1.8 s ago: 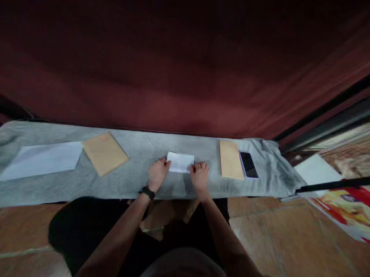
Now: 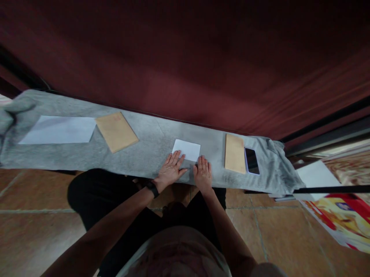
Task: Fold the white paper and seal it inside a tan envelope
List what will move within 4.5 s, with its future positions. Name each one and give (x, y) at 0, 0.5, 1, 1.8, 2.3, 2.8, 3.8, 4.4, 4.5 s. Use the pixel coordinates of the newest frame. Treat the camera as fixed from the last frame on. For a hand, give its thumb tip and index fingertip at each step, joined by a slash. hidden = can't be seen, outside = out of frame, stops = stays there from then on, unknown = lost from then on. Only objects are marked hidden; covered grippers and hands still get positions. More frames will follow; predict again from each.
left hand: (186, 170)/(184, 156) (183, 169)/(185, 157) (183, 168)/(185, 157) (183, 167)/(185, 157) (183, 167)/(185, 157) (181, 165)/(184, 156) (178, 153)/(175, 143) (185, 153)/(185, 144) (183, 152)/(182, 143)
right hand: (195, 167)/(200, 158) (185, 167)/(185, 157) (184, 165)/(186, 157) (185, 165)/(186, 156) (185, 165)/(186, 156) (185, 165)/(188, 156) (193, 164)/(196, 155) (190, 154)/(193, 146) (191, 153)/(195, 146)

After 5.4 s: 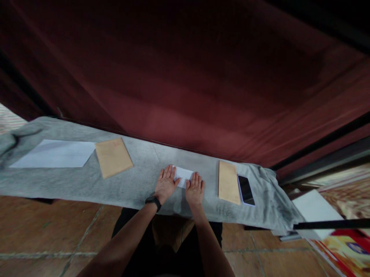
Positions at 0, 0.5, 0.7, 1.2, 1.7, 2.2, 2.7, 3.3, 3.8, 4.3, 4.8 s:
folded white paper: (182, 176) (179, 176) (178, 176) (179, 176) (179, 176) (190, 167) (183, 177) (183, 180) (184, 181) (185, 180) (183, 177)
left hand: (179, 179)/(175, 168) (184, 180)/(185, 172) (188, 186)/(192, 177) (185, 188)/(191, 181) (189, 190)/(193, 186) (186, 171)/(189, 171) (173, 184)/(170, 185) (183, 185)/(184, 177) (182, 184)/(178, 172) (177, 185)/(179, 173) (181, 184)/(179, 173)
right hand: (189, 182)/(194, 174) (193, 184)/(194, 177) (195, 186)/(194, 177) (197, 184)/(194, 178) (199, 183)/(196, 178) (200, 182)/(197, 177) (196, 183)/(196, 176) (194, 185)/(196, 177) (196, 185)/(197, 176) (178, 180)/(178, 173) (185, 184)/(186, 176)

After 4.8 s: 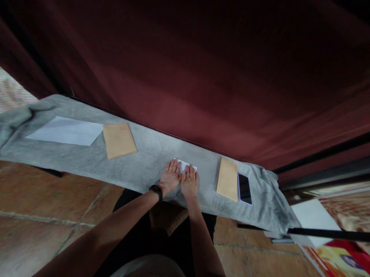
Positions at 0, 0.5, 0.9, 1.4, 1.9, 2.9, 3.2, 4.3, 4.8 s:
folded white paper: (183, 168) (184, 170) (183, 171) (183, 170) (183, 171) (183, 170) (184, 171) (184, 173) (192, 165)
left hand: (181, 174)/(180, 164) (182, 174)/(180, 164) (178, 176)/(177, 165) (177, 181)/(176, 169) (173, 187)/(174, 175) (183, 176)/(183, 164) (182, 176)/(180, 164) unknown
right hand: (184, 174)/(186, 168) (190, 179)/(194, 171) (192, 181)/(195, 172) (194, 180)/(196, 172) (185, 185)/(189, 175) (188, 174)/(192, 167) (191, 176)/(195, 168) (180, 184)/(185, 173) (194, 171)/(190, 167)

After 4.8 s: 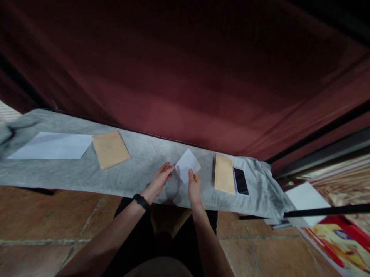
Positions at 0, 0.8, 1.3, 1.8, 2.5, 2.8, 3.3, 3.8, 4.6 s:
folded white paper: (187, 165) (178, 174) stops
left hand: (174, 167)/(172, 164) (167, 171)/(172, 159) (181, 186)/(184, 177) (178, 194)/(179, 179) (176, 195)/(177, 180) (172, 186)/(172, 174) (172, 185)/(172, 173) (175, 176)/(175, 167) (118, 159)/(120, 161)
right hand: (190, 171)/(186, 168) (192, 182)/(191, 175) (186, 184)/(185, 175) (185, 186)/(189, 176) (175, 179)/(176, 170) (183, 178)/(187, 169) stops

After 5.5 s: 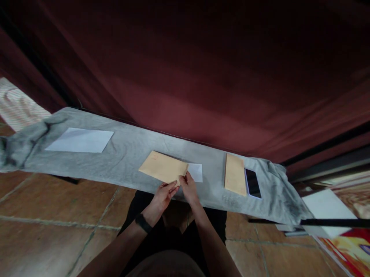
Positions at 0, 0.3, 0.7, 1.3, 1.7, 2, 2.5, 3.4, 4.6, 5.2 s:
tan envelope: (164, 168) (166, 170) (172, 171) (175, 175) (175, 176) (173, 176) (171, 176) (153, 162) stops
left hand: (178, 183)/(173, 182) (176, 182)/(173, 182) (185, 195)/(184, 179) (178, 188)/(187, 171) (178, 188)/(188, 170) (175, 186)/(188, 172) (172, 187)/(185, 171) (158, 175)/(164, 153) (184, 178)/(182, 176) (188, 178)/(186, 166)
right hand: (181, 177)/(180, 171) (183, 180)/(180, 177) (191, 182)/(187, 177) (193, 185)/(191, 178) (198, 185)/(196, 180) (195, 189)/(192, 185) (193, 186)/(190, 185) (185, 175)/(189, 167) (187, 183)/(191, 173) (201, 176)/(200, 174)

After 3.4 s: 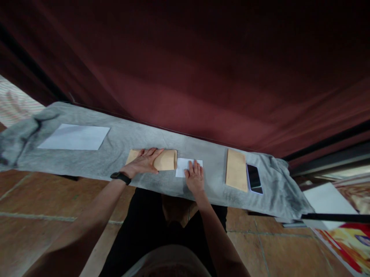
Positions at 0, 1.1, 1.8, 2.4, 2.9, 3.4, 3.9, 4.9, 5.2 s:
left hand: (157, 172)/(163, 150) (184, 176)/(182, 173) (188, 175)/(186, 163) (199, 187)/(199, 174) (196, 189)/(197, 176) (196, 190)/(195, 174) (196, 186)/(193, 173) (190, 180)/(189, 167) (188, 182)/(188, 170)
right hand: (185, 172)/(189, 163) (188, 180)/(191, 170) (201, 173)/(200, 171) (205, 177)/(205, 170) (194, 173)/(193, 167) (195, 172)/(198, 163) (198, 174)/(202, 165) (200, 174)/(203, 165) (192, 182)/(192, 173)

